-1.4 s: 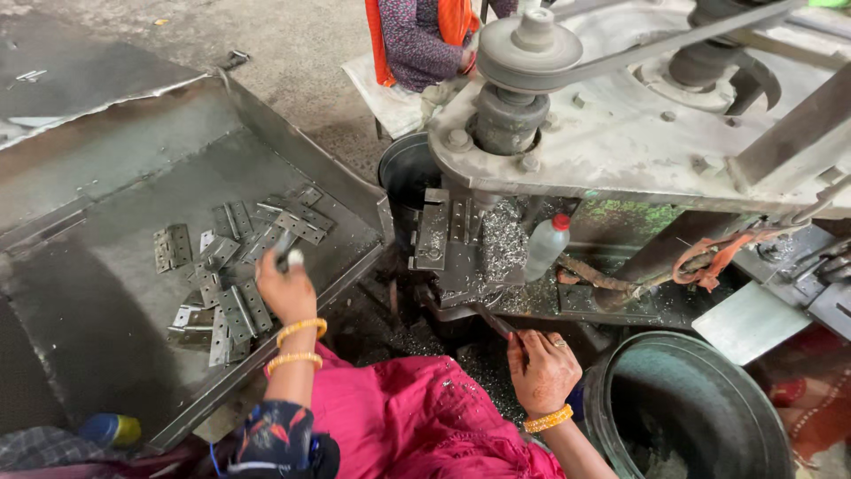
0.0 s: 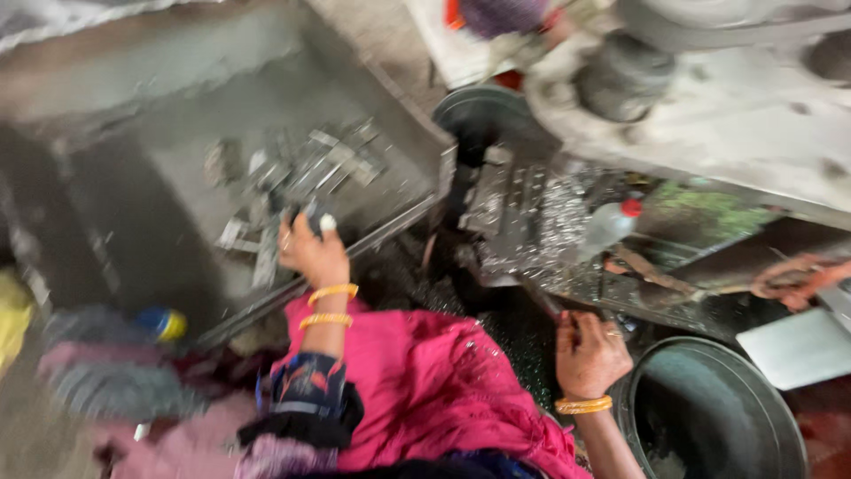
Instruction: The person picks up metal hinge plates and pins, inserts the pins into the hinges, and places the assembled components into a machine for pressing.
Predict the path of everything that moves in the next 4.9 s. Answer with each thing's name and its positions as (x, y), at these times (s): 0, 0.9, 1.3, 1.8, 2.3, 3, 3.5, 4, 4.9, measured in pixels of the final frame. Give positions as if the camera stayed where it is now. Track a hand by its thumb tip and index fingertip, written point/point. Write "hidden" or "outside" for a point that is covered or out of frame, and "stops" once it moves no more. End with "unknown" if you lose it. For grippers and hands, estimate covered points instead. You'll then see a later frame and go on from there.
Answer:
bent metal machine lever: (543, 298) (558, 292) (558, 300) (544, 295) (540, 297) (523, 302) (523, 306) (519, 300) (524, 290)
steel hinge with holes: (354, 162) (371, 163) (358, 206) (525, 223) (529, 200) (515, 188) (516, 188) (514, 177) (516, 200)
left hand: (331, 222)/(306, 207) (366, 168)/(340, 150) (355, 224)/(354, 201) (518, 263)/(522, 246) (524, 268)/(535, 237) (507, 232)/(502, 220) (514, 234)/(505, 217) (504, 216)/(501, 203) (501, 253)/(498, 231)
right hand: (565, 313)/(572, 317) (576, 311)/(583, 316) (573, 316)/(580, 321) (553, 313)/(571, 312) (539, 313)/(564, 306) (527, 323)/(544, 330) (529, 329)/(543, 330) (529, 329)/(541, 327) (522, 319)/(545, 317)

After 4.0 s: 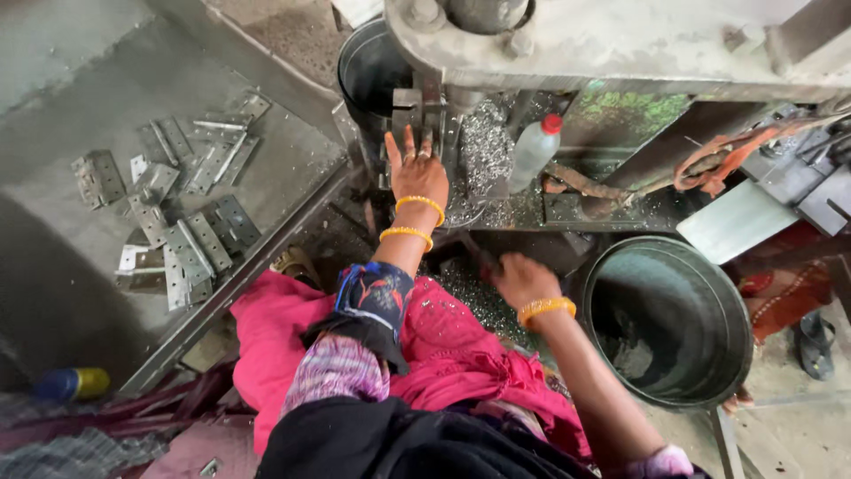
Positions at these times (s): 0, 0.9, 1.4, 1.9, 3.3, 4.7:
steel hinge with holes: (433, 126) (442, 151) (441, 136) (431, 155) (436, 133) hidden
steel hinge with holes: (242, 113) (242, 113) (242, 113) (242, 113) (242, 113) (246, 140)
left hand: (434, 171)/(430, 157) (439, 210)/(431, 189) (453, 178)/(437, 179) (429, 197)/(428, 173) (435, 178)/(430, 164) (259, 163)/(237, 156)
right hand: (490, 278)/(503, 272) (475, 272)/(498, 263) (473, 269)/(496, 259) (473, 273)/(493, 262) (482, 291)/(499, 294) (487, 257)/(509, 233)

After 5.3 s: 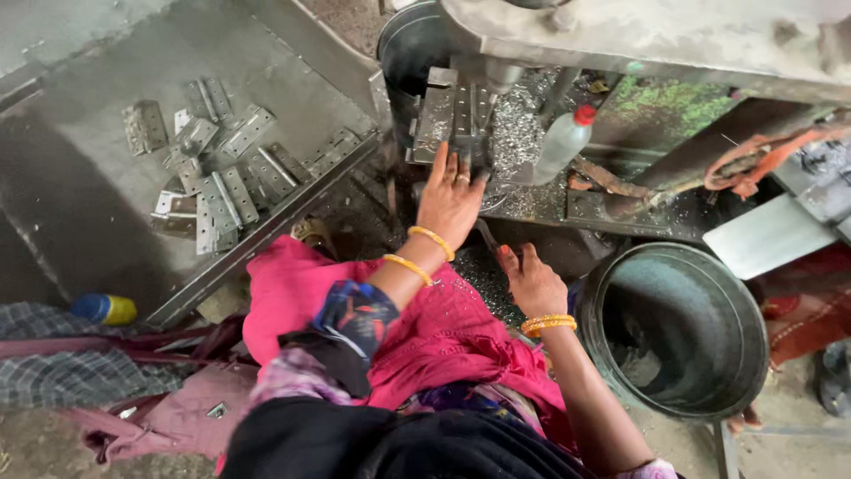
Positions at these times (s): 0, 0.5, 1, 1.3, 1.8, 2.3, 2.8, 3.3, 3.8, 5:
bent metal machine lever: (489, 241) (490, 243) (493, 247) (493, 248) (491, 244) (497, 241) (506, 235) (503, 243) (484, 246) (483, 254)
steel hinge with holes: (465, 149) (468, 101) (469, 103) (467, 103) (468, 93) (468, 105) (476, 122) (475, 112) (468, 92) (454, 115)
left hand: (476, 184)/(473, 171) (466, 161)/(462, 144) (468, 164)/(461, 148) (463, 153)/(462, 137) (461, 160)/(460, 149) (465, 139)/(465, 127) (467, 178)/(468, 154) (484, 168)/(479, 170) (467, 160)/(462, 150) (452, 139)/(448, 126)
right hand: (504, 251)/(523, 250) (505, 247)/(516, 264) (503, 259)/(515, 279) (509, 252)/(512, 263) (505, 256)/(514, 283) (512, 255)/(528, 259) (536, 212)/(537, 211) (527, 215)/(536, 221) (498, 264)/(513, 281) (495, 269)/(510, 284)

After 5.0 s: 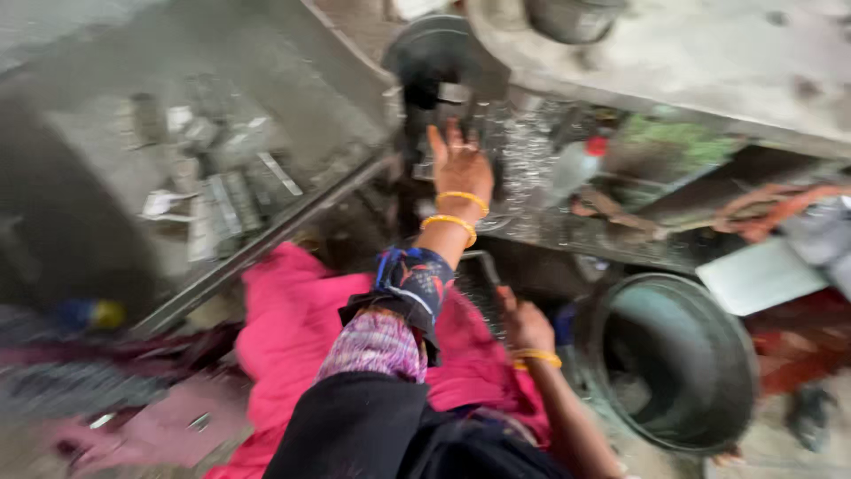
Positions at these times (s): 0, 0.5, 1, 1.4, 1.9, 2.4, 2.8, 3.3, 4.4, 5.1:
bent metal machine lever: (489, 270) (514, 257) (514, 256) (503, 244) (501, 259) (494, 262) (495, 267) (500, 263) (501, 256) (492, 263)
steel hinge with holes: hidden (321, 136) (432, 157) (484, 143) (490, 120) (494, 108) (495, 113) (493, 121) (500, 112) (493, 110)
left hand: (474, 154)/(470, 140) (353, 159)/(329, 130) (431, 179)/(438, 165) (481, 192)/(479, 182) (485, 180)/(484, 157) (482, 169)/(480, 155) (485, 161)/(485, 147) (481, 164)/(483, 151) (482, 176)/(479, 164) (476, 175)/(476, 161)
right hand: (501, 287)/(513, 303) (548, 241)/(560, 229) (540, 236)/(550, 236) (521, 244)/(534, 254) (520, 264)/(530, 290) (510, 279)/(520, 290) (512, 281)/(518, 305) (526, 270)/(530, 282) (511, 272)/(519, 283) (507, 281)/(519, 306)

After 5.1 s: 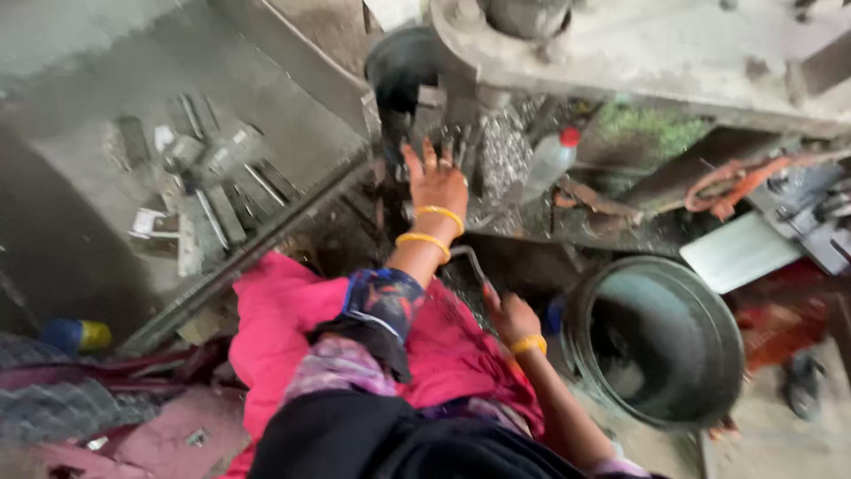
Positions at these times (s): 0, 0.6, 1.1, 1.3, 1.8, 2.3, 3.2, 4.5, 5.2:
bent metal machine lever: (476, 267) (484, 261) (480, 270) (475, 272) (490, 269) (494, 268) (485, 254) (485, 265) (479, 277)
steel hinge with holes: (459, 120) (462, 141) (455, 139) (448, 135) hidden hidden hidden hidden hidden
steel hinge with holes: (266, 185) (266, 185) (266, 185) (266, 185) (274, 165) (304, 153) (466, 159) (466, 125) (465, 124)
left hand: (451, 183)/(450, 169) (454, 173)/(453, 160) (454, 166)/(451, 155) (445, 161)/(444, 148) (296, 172)/(284, 159) (317, 180)/(295, 160) (466, 210)/(454, 195) (458, 181)/(457, 166) (456, 161)/(455, 142)
right hand: (491, 283)/(506, 306) (500, 268)/(509, 287) (496, 276)/(507, 290) (494, 286)/(501, 306) (519, 249)/(524, 242) (517, 263)/(528, 259) (483, 270)/(510, 272) (507, 278)/(516, 304) (495, 287)/(505, 310)

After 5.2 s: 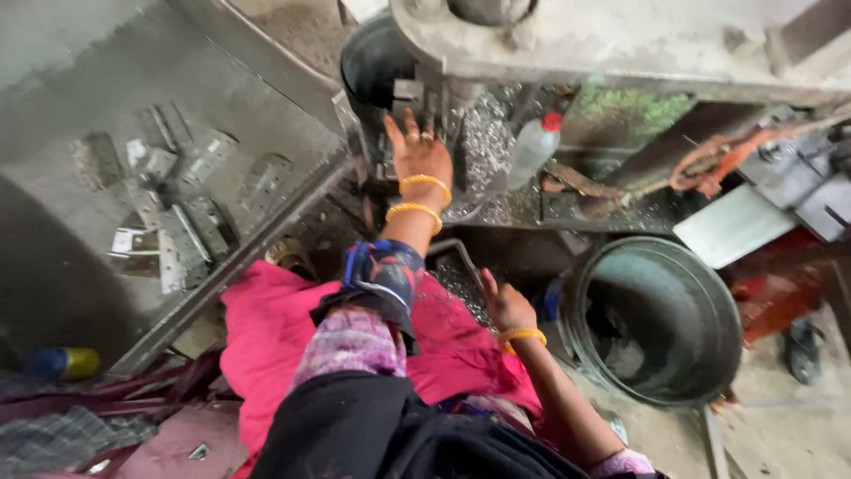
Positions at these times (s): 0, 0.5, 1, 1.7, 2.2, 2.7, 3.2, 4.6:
bent metal machine lever: (468, 266) (476, 259) (467, 243) (470, 261) (474, 256) (469, 266) (470, 261) (466, 252)
steel hinge with holes: (436, 113) (438, 118) (437, 135) (439, 120) (437, 130) (434, 126) hidden hidden
steel hinge with holes: (265, 182) (265, 182) (265, 182) (265, 182) (265, 182) (265, 182) (261, 180) (419, 116)
left hand: (432, 151)/(430, 131) (469, 177)/(467, 165) (438, 188)/(434, 176) (440, 184)/(434, 164) (432, 171)/(431, 159) (436, 158)/(430, 145) (274, 195)/(239, 178) (433, 178)/(437, 148)
right hand: (484, 276)/(497, 297) (499, 236)/(502, 238) (482, 251)/(499, 253) (488, 276)/(503, 296) (491, 267)/(501, 287) (486, 275)/(496, 286) (502, 241)/(508, 228) (488, 270)/(503, 293)

